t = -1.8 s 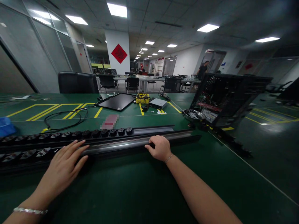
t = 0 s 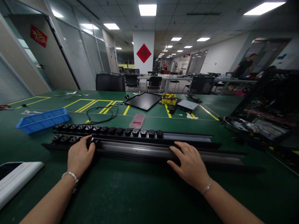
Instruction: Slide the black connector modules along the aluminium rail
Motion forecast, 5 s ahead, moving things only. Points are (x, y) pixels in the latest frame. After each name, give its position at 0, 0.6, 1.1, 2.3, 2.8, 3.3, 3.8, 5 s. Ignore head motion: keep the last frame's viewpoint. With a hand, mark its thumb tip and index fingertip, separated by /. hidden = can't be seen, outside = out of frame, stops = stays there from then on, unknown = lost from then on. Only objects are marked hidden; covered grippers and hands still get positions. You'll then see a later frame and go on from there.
right hand: (169, 160)/(170, 150) (169, 161)/(168, 145) stops

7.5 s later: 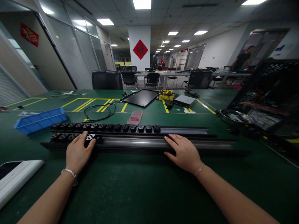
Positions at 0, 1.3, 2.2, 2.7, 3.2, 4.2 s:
left hand: (94, 139)/(88, 133) (93, 141)/(91, 135) (94, 141)/(93, 137) stops

